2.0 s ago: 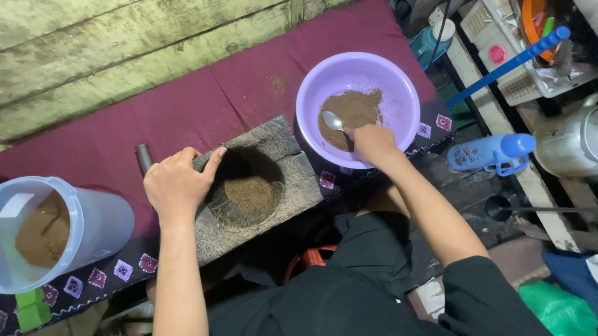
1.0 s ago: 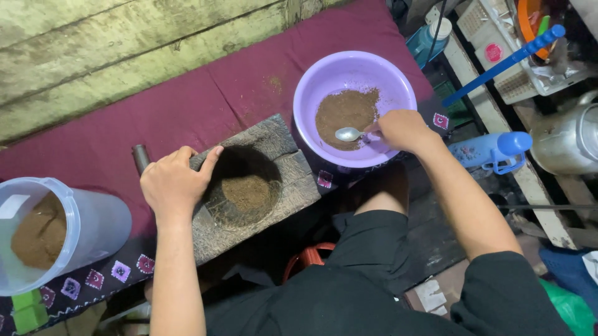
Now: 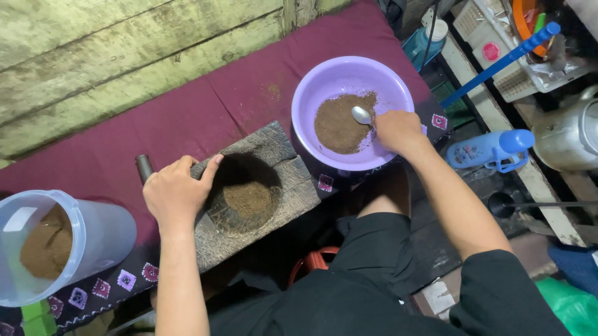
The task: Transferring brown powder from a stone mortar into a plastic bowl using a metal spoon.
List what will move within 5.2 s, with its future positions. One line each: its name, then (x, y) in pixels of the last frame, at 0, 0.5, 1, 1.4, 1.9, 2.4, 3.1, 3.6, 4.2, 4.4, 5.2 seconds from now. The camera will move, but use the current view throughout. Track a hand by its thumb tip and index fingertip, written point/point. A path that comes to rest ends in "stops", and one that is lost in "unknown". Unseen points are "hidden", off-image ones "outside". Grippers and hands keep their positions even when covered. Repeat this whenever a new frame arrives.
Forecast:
metal spoon: (370, 122) (366, 128) (358, 134) (361, 120) (368, 120) (253, 187) (229, 190) (251, 198) (250, 191) (248, 206) (257, 202)
right hand: (384, 134)/(385, 132) (382, 139)/(382, 139) (370, 150)/(370, 147) (372, 136)/(373, 136) (379, 133)/(379, 127) (276, 191)/(271, 187) (222, 194)/(216, 190) (226, 188)/(221, 183) (238, 176)/(222, 178) (232, 184)/(209, 183) (228, 196)/(234, 196)

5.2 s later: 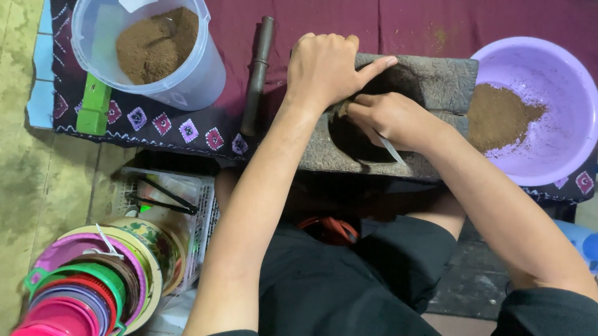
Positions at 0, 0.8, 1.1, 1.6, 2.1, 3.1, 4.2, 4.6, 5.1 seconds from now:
metal spoon: (386, 144) (387, 156) (387, 136) (384, 154) (388, 143) (365, 153) (390, 163) (377, 147) (405, 160)
right hand: (357, 118)/(368, 122) (364, 132)/(366, 135) (379, 109)/(362, 99) (364, 121)/(365, 125) (367, 114)/(375, 123) (366, 118)/(354, 115) (363, 142)/(367, 145) (362, 121)/(362, 120) (379, 143)/(363, 148)

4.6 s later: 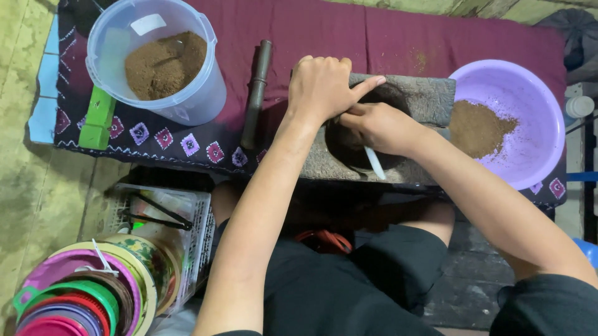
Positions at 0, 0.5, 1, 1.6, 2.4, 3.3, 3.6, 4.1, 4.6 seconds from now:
metal spoon: (371, 156) (397, 167) (382, 165) (371, 152) (371, 155) (365, 164) (390, 172) (405, 147) (400, 125)
right hand: (356, 132)/(357, 132) (373, 152)/(359, 157) (365, 141)/(361, 141) (366, 130)/(344, 124) (356, 128)/(343, 119) (358, 137)/(341, 133) (360, 154)/(352, 159) (379, 136)/(381, 124) (411, 117)/(408, 113)

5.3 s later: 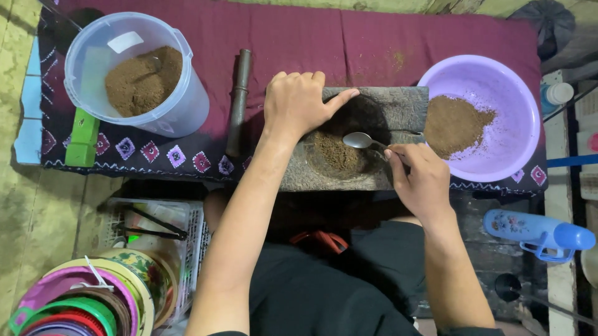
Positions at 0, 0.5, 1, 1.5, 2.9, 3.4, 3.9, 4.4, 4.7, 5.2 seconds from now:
metal spoon: (376, 144) (366, 158) (357, 164) (364, 159) (482, 132) (464, 141) (462, 134) (467, 129) (452, 136) (464, 127)
right hand: (391, 152)/(390, 153) (383, 158)/(382, 166) (375, 157)/(372, 163) (382, 147)/(378, 154) (495, 133)/(492, 135) (472, 153)/(470, 156) (468, 147)/(462, 144) (470, 144)/(466, 144) (456, 151)/(453, 153) (471, 142)/(464, 136)

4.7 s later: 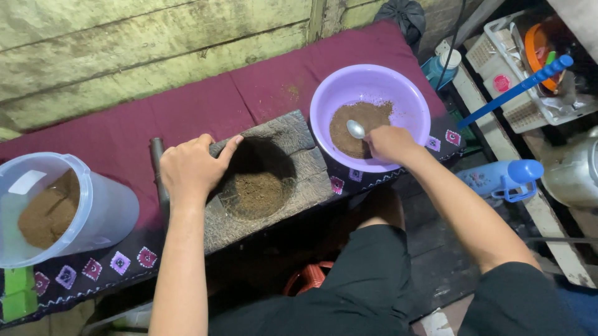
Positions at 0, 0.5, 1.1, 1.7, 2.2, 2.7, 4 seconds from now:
metal spoon: (363, 135) (365, 125) (362, 117) (364, 121) (361, 130) (353, 115) (372, 146)
right hand: (371, 147)/(371, 149) (375, 135)/(371, 132) (369, 124)/(364, 118) (369, 129)/(367, 129) (365, 139)/(363, 140) (358, 125)/(356, 124) (378, 152)/(378, 152)

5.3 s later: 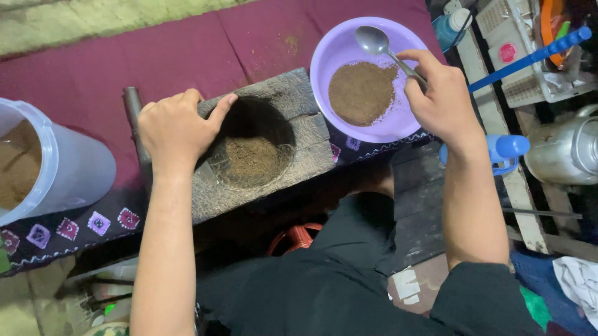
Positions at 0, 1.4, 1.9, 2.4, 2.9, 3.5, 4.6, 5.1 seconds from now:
metal spoon: (393, 57) (244, 133) (239, 124) (241, 121) (272, 136) (271, 133) (276, 157) (274, 167)
left hand: (232, 95)/(194, 112) (236, 96)/(198, 114) (236, 96)/(198, 114) (235, 93)/(198, 113) (235, 104)/(201, 109) (234, 102)/(203, 108) (238, 111)/(202, 116) (237, 110)/(202, 115)
right hand: (415, 82)/(398, 59) (281, 138)/(259, 131) (278, 129)/(251, 125) (279, 120)/(256, 118) (296, 135)/(291, 138) (280, 133)/(274, 130) (288, 159)/(285, 162) (285, 164)/(281, 166)

